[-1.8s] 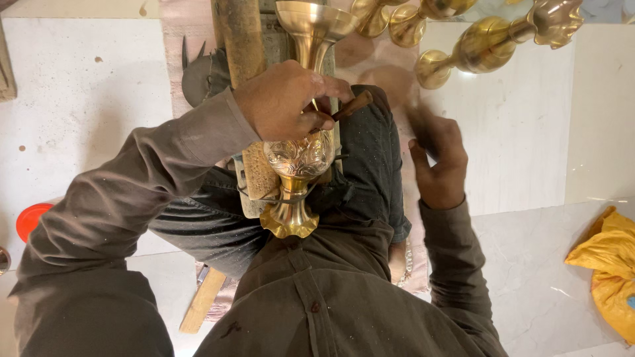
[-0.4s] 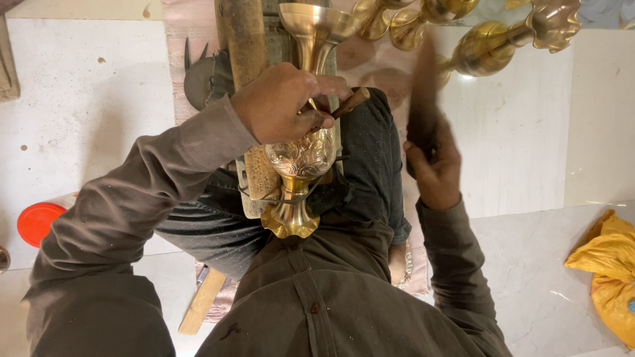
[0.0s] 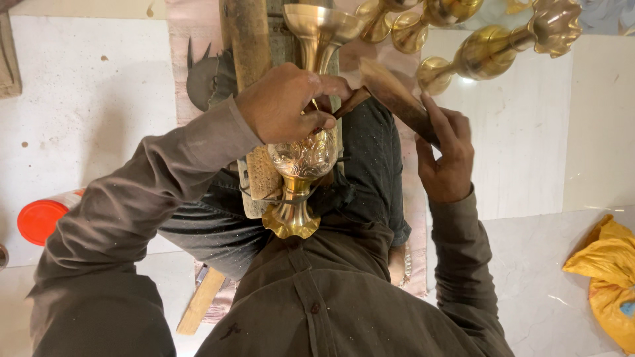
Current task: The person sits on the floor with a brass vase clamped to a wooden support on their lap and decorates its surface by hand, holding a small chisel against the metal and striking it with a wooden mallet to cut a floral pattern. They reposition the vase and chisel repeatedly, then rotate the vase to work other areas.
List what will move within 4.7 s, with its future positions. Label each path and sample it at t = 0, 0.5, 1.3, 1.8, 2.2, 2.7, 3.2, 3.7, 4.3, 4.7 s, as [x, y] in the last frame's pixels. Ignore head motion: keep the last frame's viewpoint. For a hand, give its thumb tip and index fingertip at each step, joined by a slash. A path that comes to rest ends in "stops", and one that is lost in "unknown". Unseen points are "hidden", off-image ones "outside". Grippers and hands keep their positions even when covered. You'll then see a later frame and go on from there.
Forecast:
small chisel: [344, 108] [343, 107] [320, 87] [339, 102] [340, 102] [339, 100] [340, 100] [337, 99] [335, 94] [334, 94]
flat wooden mallet: [402, 102] [402, 97] [370, 122] [391, 114] [434, 93] [419, 89] [429, 80] [447, 60] [396, 73] [417, 62]
left hand: [334, 124]/[343, 99] [332, 124]/[341, 103] [322, 100]/[323, 81] [332, 121]/[348, 76] [331, 117]/[345, 76] [332, 118]/[344, 78] [333, 119]/[344, 75] [332, 118]/[343, 80] [332, 111]/[339, 77] [331, 110]/[339, 86]
right hand: [419, 138]/[425, 100] [425, 134]/[426, 93] [394, 158]/[390, 119] [409, 146]/[409, 106] [423, 129]/[438, 99] [429, 126]/[439, 84] [420, 119]/[438, 74] [427, 116]/[451, 62] [422, 109]/[419, 65] [416, 103]/[422, 62]

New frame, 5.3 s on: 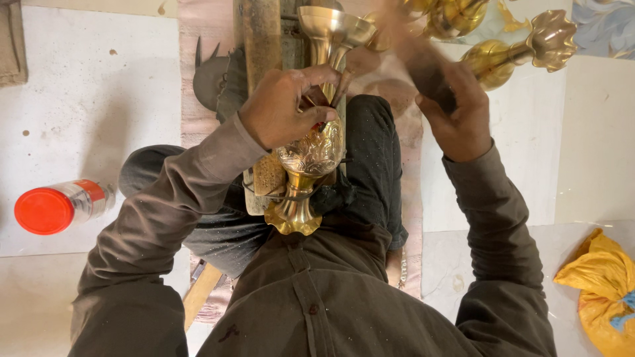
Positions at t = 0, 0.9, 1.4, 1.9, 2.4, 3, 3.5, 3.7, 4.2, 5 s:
small chisel: [337, 96] [335, 95] [333, 94] [331, 93] [330, 93] [329, 92] [328, 91] [328, 91] [326, 91] [322, 91]
flat wooden mallet: [421, 61] [391, 71] [421, 46] [379, 56] [382, 58] [418, 38] [407, 32] [371, 44] [396, 36] [404, 27]
left hand: [336, 115]/[339, 85] [335, 113]/[339, 88] [333, 108]/[340, 75] [334, 106]/[338, 78] [333, 110]/[333, 74] [330, 106]/[334, 69] [330, 106]/[332, 76] [329, 107]/[331, 73] [327, 109]/[327, 80] [325, 105]/[322, 70]
right hand: [419, 97]/[432, 53] [423, 102]/[414, 59] [415, 89]/[432, 37] [417, 86]/[404, 43] [424, 84]/[408, 42] [414, 77]/[430, 20] [416, 66]/[405, 19] [416, 62]/[399, 24] [421, 60]/[407, 10] [402, 61]/[408, 1]

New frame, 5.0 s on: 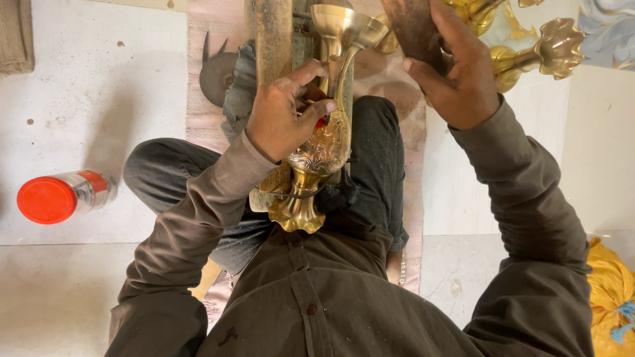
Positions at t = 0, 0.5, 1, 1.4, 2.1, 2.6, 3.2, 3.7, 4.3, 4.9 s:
small chisel: [330, 90] [330, 89] [328, 90] [327, 91] [325, 89] [325, 90] [324, 89] [323, 88] [321, 90] [308, 78]
flat wooden mallet: [415, 30] [405, 23] [410, 24] [391, 26] [411, 22] [396, 33] [387, 34] [412, 22] [390, 36] [393, 52]
left hand: [332, 105]/[331, 69] [331, 104]/[326, 69] [332, 105]/[325, 74] [332, 103]/[327, 70] [330, 101]/[322, 68] [329, 104]/[321, 79] [330, 100]/[323, 74] [327, 101]/[322, 74] [326, 103]/[317, 80] [312, 84]/[303, 62]
right hand: [411, 63]/[421, 4] [415, 58]/[415, 1] [421, 55]/[419, 4] [429, 55]/[416, 4] [422, 53]/[407, 3] [425, 52]/[400, 24] [444, 58]/[422, 13] [425, 49]/[410, 2] [441, 41]/[410, 12] [436, 85]/[426, 39]

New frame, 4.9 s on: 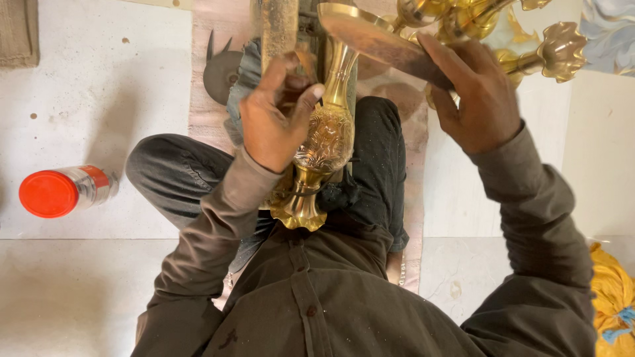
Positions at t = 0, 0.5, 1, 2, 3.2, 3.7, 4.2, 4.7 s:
small chisel: [312, 76] [359, 91] [359, 98] [357, 96] [349, 92] [338, 92] [370, 125] [370, 128]
flat wooden mallet: [397, 53] [387, 128] [410, 114] [466, 69] [418, 87] [386, 129] [392, 153] [448, 153]
left hand: [315, 83]/[307, 61] [348, 110]/[364, 70] [348, 114]/[362, 76] [346, 109]/[364, 74] [345, 108]/[362, 75] [337, 112]/[351, 77] [352, 134]/[382, 112] [353, 136]/[380, 119]
right hand: [438, 86]/[429, 40] [404, 161]/[406, 122] [440, 144]/[434, 112] [456, 105]/[479, 56] [454, 115]/[447, 79] [409, 163]/[408, 127] [403, 182]/[408, 146] [435, 170]/[463, 141]

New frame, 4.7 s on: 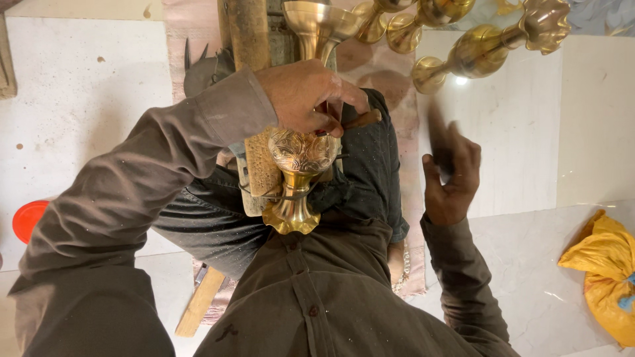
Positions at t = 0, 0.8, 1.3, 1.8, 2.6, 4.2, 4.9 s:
engraved brass vase: [304, 145] [304, 145] [304, 145] [304, 145] [304, 145] hidden [298, 127]
small chisel: [355, 122] [357, 120] [357, 118] [358, 119] [252, 191] [285, 186] [292, 193]
flat wooden mallet: [439, 139] [414, 129] [477, 117] [520, 120] [352, 143] hidden hidden
left hand: [339, 132]/[364, 112] [340, 129]/[366, 106] [339, 128]/[366, 103] [335, 126]/[337, 114] [271, 183]/[262, 173] [300, 187]/[286, 174] [307, 193]/[294, 178]
right hand: [427, 157]/[451, 125] [422, 159]/[433, 129] [435, 155]/[467, 122] [455, 148]/[505, 124] [360, 162]/[357, 134] unknown

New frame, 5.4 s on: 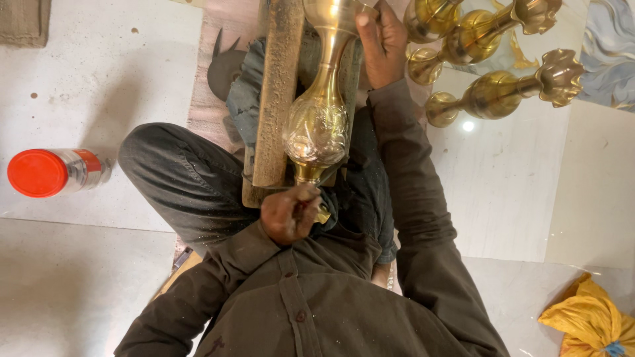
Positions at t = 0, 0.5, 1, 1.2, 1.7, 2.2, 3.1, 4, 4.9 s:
engraved brass vase: [316, 122] [318, 123] [316, 123] [318, 124] [317, 124] [319, 128] [319, 124] [318, 124] [317, 139]
small chisel: [299, 206] [301, 210] [293, 197] [291, 197] [291, 196] [293, 198] [254, 92] [270, 85] [341, 98]
left hand: [320, 201]/[311, 191] [321, 206]/[313, 192] [307, 197]/[299, 179] [304, 196]/[297, 178] [303, 198]/[295, 177] [306, 201]/[299, 180] [257, 95]/[254, 81] [273, 87]/[273, 78] [339, 111]/[346, 91]
right hand: [359, 7]/[359, 21] [366, 6]/[355, 10] [349, 12]/[355, 14] [342, 12]/outside [345, 17]/outside [354, 31]/outside [296, 149]/[351, 95] [293, 144]/[348, 95] [352, 174]/[350, 151]

